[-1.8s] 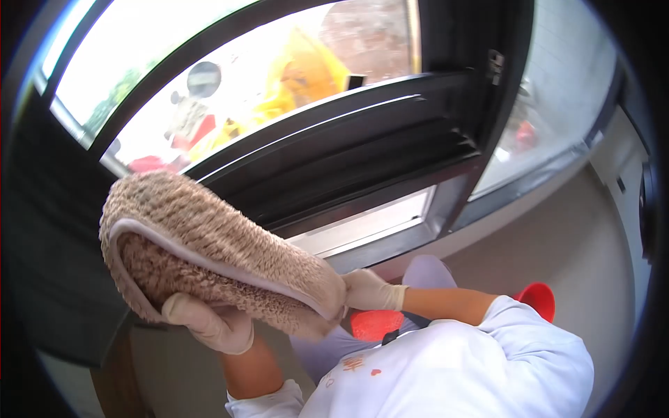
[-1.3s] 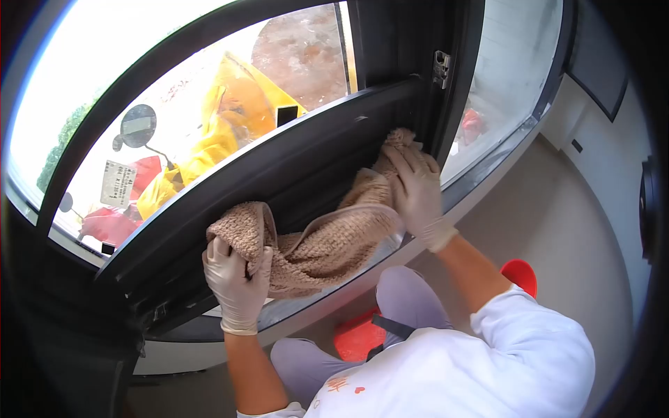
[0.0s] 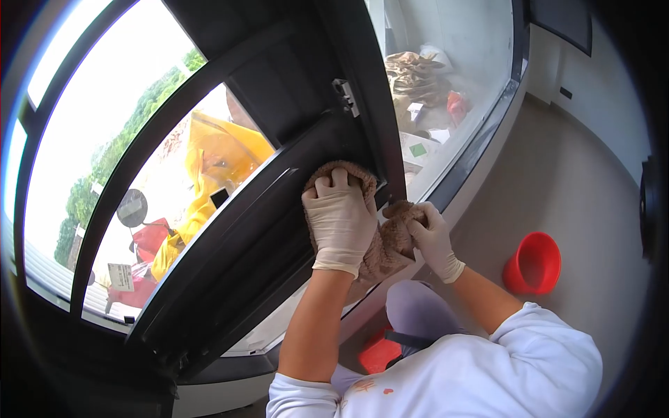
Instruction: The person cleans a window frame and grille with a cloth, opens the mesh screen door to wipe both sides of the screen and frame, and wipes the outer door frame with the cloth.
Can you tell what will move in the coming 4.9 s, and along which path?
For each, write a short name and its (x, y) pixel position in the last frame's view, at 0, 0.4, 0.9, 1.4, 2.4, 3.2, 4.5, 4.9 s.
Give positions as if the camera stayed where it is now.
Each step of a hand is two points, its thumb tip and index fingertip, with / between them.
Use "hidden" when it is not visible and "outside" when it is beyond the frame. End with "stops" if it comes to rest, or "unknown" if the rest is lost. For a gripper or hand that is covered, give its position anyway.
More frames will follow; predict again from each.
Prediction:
beige knitted cleaning cloth: (371, 230) (374, 236) (369, 245) (372, 245) (396, 245) (342, 242) (292, 177) (131, 58)
left hand: (365, 194)/(353, 193) (373, 199)/(365, 191) (373, 201)/(362, 191) (373, 203)/(367, 195) (386, 208)/(377, 200) (314, 244)/(304, 239) (303, 273)/(305, 254) (88, 114)/(104, 96)
right hand: (408, 222)/(409, 214) (406, 233)/(406, 225) (406, 246)/(406, 241) (407, 254)/(407, 246) (419, 237)/(421, 235) (354, 231)/(346, 192) (239, 131)/(249, 55) (199, 7)/outside

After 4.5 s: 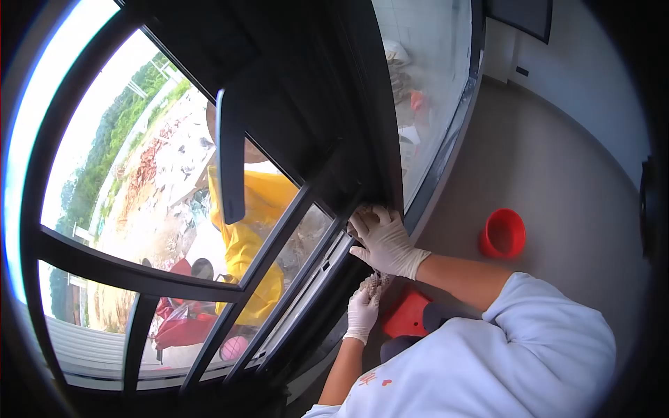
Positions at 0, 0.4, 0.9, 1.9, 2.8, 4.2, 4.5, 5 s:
beige knitted cleaning cloth: (374, 256) (361, 263) (352, 243) (347, 247) (335, 251) (300, 252) (331, 233) (293, 254)
left hand: (377, 289)/(374, 280) (339, 282)/(329, 269) (341, 238)/(330, 234) (358, 265)/(362, 249) (260, 254)/(262, 247) (316, 239)/(310, 220) (322, 245)/(319, 225) (310, 245)/(300, 219)
right hand: (357, 248)/(354, 212) (356, 219)/(352, 191) (371, 211)/(369, 203) (310, 227)/(301, 162) (332, 219)/(316, 215) (260, 210)/(250, 202) (288, 207)/(278, 176) (279, 268)/(246, 229)

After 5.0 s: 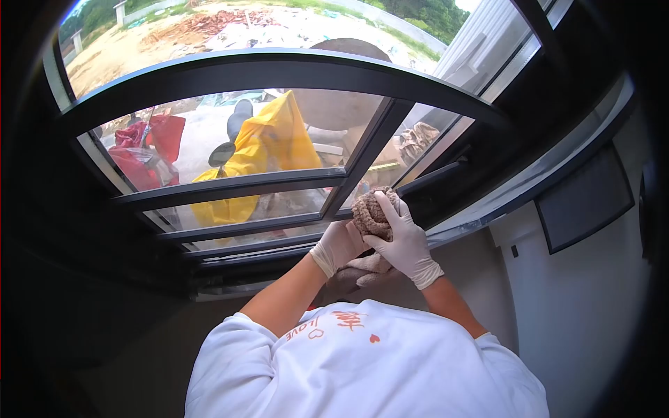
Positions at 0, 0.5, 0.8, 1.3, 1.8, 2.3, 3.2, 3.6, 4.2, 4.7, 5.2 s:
beige knitted cleaning cloth: (372, 228) (383, 244) (388, 243) (391, 232) (384, 231) (374, 219) (371, 224) (372, 219) (367, 221) (369, 223) (400, 227)
left hand: (371, 229)/(382, 214) (351, 217)/(368, 216) (352, 216)/(372, 215) (349, 216)/(370, 214) (353, 211)/(371, 210) (370, 231)/(376, 214) (376, 234)/(381, 214) (358, 204)/(378, 202) (362, 214)/(373, 205) (352, 200)/(372, 198) (370, 211)/(376, 213)
right hand: (375, 231)/(381, 199) (394, 221)/(400, 198) (417, 217)/(406, 200) (410, 212)/(400, 197) (381, 216)/(400, 194) (384, 228)/(389, 194) (386, 236)/(387, 198) (381, 225)/(383, 197) (381, 230)/(380, 200) (381, 232)/(386, 197) (412, 212)/(413, 199)

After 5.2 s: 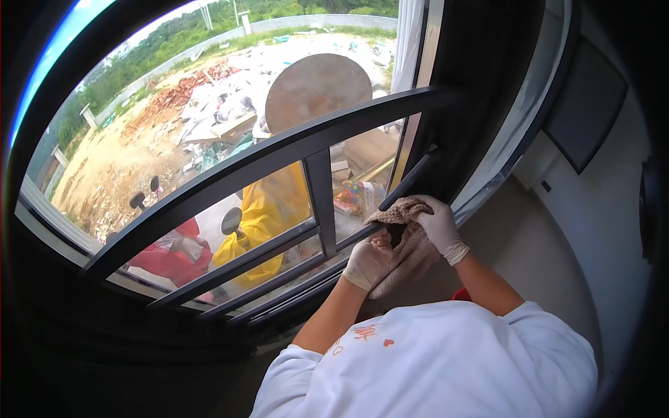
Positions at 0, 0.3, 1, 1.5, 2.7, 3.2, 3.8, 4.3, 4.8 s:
beige knitted cleaning cloth: (406, 232) (406, 225) (421, 217) (419, 222) (400, 245) (490, 211) (496, 146) (506, 132) (518, 104)
left hand: (374, 227)/(379, 227) (378, 226)/(392, 227) (401, 219)/(404, 227) (399, 224)/(401, 232) (390, 251)/(395, 243) (428, 250)/(434, 253) (415, 260)/(416, 254) (276, 257)/(253, 235) (238, 198)/(196, 180)
right hand: (409, 215)/(406, 202) (415, 218)/(410, 201) (431, 207)/(440, 196) (426, 211)/(437, 199) (429, 270)/(433, 261) (505, 196)/(501, 172) (464, 137)/(472, 105) (483, 80)/(497, 35) (508, 40)/(512, 0)

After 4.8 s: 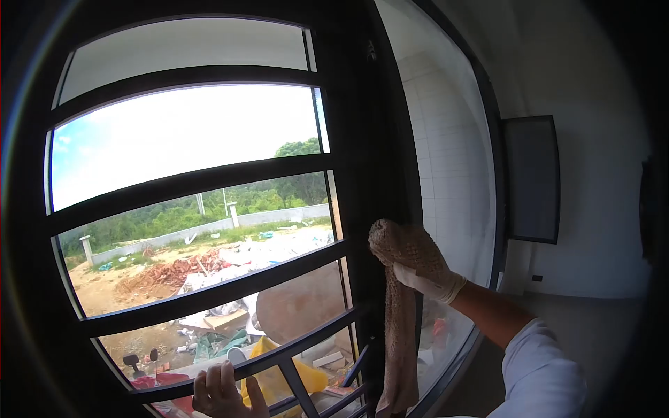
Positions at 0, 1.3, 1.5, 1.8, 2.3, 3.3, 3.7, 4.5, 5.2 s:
beige knitted cleaning cloth: (401, 298) (407, 327) (405, 262) (357, 228) (362, 244) (371, 281) (375, 293) (342, 238) (361, 230)
right hand: (389, 257)/(383, 228) (411, 259)/(431, 226) (374, 168)/(391, 122) (297, 96)/(292, 57) (344, 104)/(341, 81) (359, 195)/(353, 169) (360, 224)/(343, 210) (299, 69)/(306, 61) (310, 139)/(304, 93)

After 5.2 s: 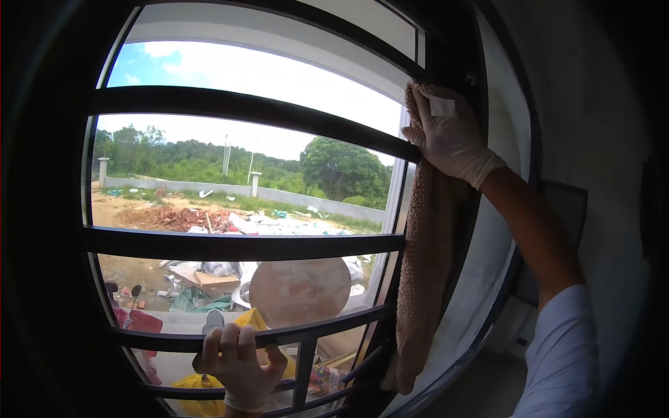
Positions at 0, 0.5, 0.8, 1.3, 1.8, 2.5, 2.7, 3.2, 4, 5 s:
beige knitted cleaning cloth: (429, 230) (418, 283) (415, 352) (397, 363) (385, 344) (389, 384) (374, 380) (378, 361) (225, 382) hidden
left hand: (265, 344)/(249, 333) (268, 344)/(252, 334) (268, 348)/(253, 333) outside outside outside outside outside (181, 362)/(162, 341) unknown
right hand: (411, 129)/(419, 86) (458, 167)/(467, 139) (433, 315)/(448, 291) (420, 325)/(434, 301) (383, 305)/(402, 268) (405, 350)/(410, 332) (384, 344)/(385, 325) (393, 311)/(392, 298) (345, 290)/(325, 307) (323, 301)/(316, 307)

